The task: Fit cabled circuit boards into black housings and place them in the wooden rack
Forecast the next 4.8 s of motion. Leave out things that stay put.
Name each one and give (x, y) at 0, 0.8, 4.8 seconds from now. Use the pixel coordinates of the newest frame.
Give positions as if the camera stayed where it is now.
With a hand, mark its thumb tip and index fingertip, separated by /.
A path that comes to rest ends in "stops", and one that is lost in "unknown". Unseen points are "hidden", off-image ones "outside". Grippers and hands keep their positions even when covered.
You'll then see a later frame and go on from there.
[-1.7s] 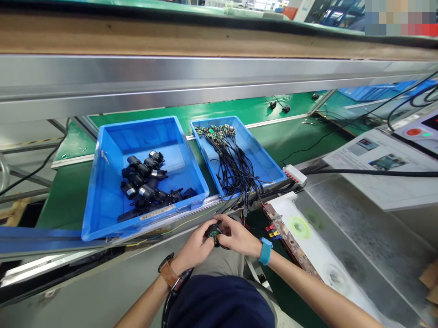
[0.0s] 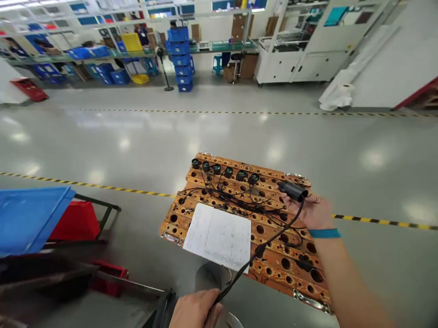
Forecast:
black housing with cabled circuit board fitted: (293, 191) (267, 179) hidden
left hand: (213, 302)/(220, 296) (213, 192)/(215, 193) unknown
right hand: (303, 194)/(290, 184) (267, 185)/(261, 181) unknown

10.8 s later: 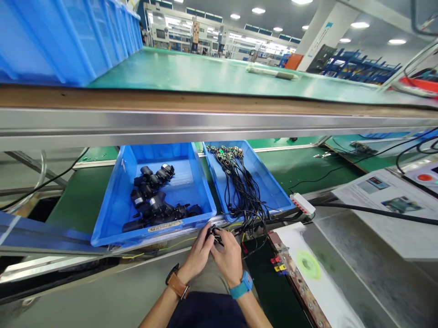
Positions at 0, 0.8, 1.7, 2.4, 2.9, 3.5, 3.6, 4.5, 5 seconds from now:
black cylindrical housing: (212, 233) (212, 255) (210, 272) (213, 276) (213, 273) stops
green circuit board with coil and black cable: (216, 235) (215, 255) (214, 274) (216, 277) (218, 273) (219, 269) (222, 270) (234, 264) (224, 270)
left hand: (212, 234)/(212, 224) (208, 249)/(216, 242) (208, 276)/(215, 256) (214, 288)/(218, 264) (212, 285)/(214, 261) (215, 276)/(212, 257) (219, 278)/(214, 258) (223, 274)/(215, 257) (222, 280)/(217, 263)
right hand: (213, 237)/(213, 229) (218, 262)/(212, 255) (221, 282)/(214, 277) (219, 278)/(215, 275) (218, 276)/(216, 287) (223, 279)/(218, 276) (226, 281)/(222, 280) (241, 273)/(237, 273) (226, 283)/(222, 281)

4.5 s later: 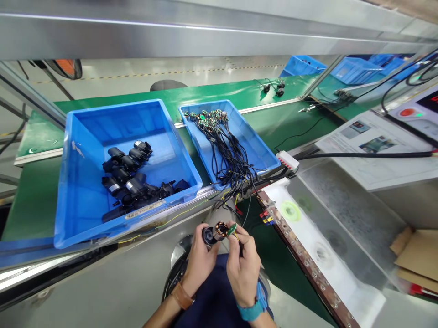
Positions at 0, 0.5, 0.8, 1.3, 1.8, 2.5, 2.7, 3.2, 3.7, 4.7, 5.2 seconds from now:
black cylindrical housing: (209, 236) (210, 237) (208, 235) (211, 236) (212, 238) (208, 230) (207, 230) (209, 227) (204, 196) (212, 230) (212, 233)
green circuit board with coil and black cable: (226, 230) (217, 236) (216, 238) (220, 241) (221, 241) (211, 231) (209, 231) (211, 229) (206, 196) (213, 231) (213, 235)
left hand: (217, 238)/(209, 226) (217, 243)/(211, 230) (212, 246)/(207, 226) (214, 246)/(210, 227) (216, 249)/(212, 229) (214, 236)/(209, 221) (209, 238)/(209, 220) (204, 236)/(209, 215) (201, 215)/(197, 199) (210, 231)/(214, 220) (211, 237)/(214, 221)
right hand: (233, 237)/(230, 237) (220, 248)/(216, 246) (216, 246)/(217, 253) (214, 243)/(220, 253) (216, 244)/(219, 252) (206, 240)/(209, 225) (207, 238)/(208, 223) (207, 233)/(207, 220) (203, 199)/(203, 192) (217, 231)/(215, 238) (218, 230)/(218, 230)

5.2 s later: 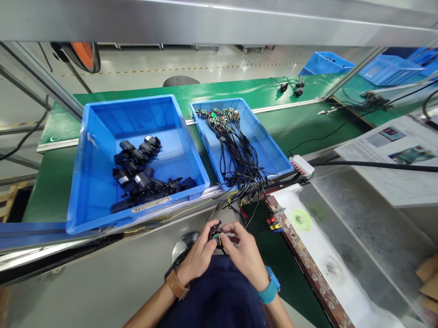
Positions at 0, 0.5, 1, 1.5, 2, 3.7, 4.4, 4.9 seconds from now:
black cylindrical housing: (216, 234) (218, 256) (223, 278) (222, 281) (224, 273) hidden hidden hidden
green circuit board with coil and black cable: (217, 237) (219, 258) (223, 281) (222, 285) (224, 276) hidden hidden hidden
left hand: (215, 238)/(218, 222) (216, 254)/(222, 243) (221, 286)/(226, 263) (218, 291)/(230, 265) (217, 280)/(229, 257) unknown
right hand: (223, 233)/(222, 232) (223, 247)/(224, 254) (227, 283)/(216, 264) (229, 290)/(219, 272) (227, 281)/(220, 268) unknown

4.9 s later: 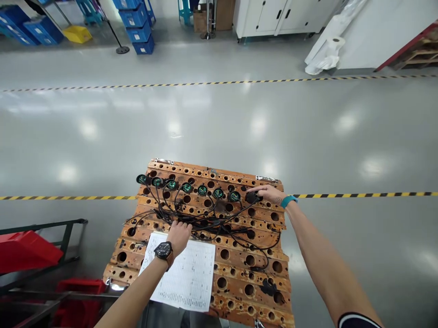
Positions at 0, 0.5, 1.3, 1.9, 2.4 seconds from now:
left hand: (188, 231)/(188, 230) (186, 224)/(189, 225) (179, 202)/(174, 188) (215, 201)/(209, 184) (235, 206)/(231, 187)

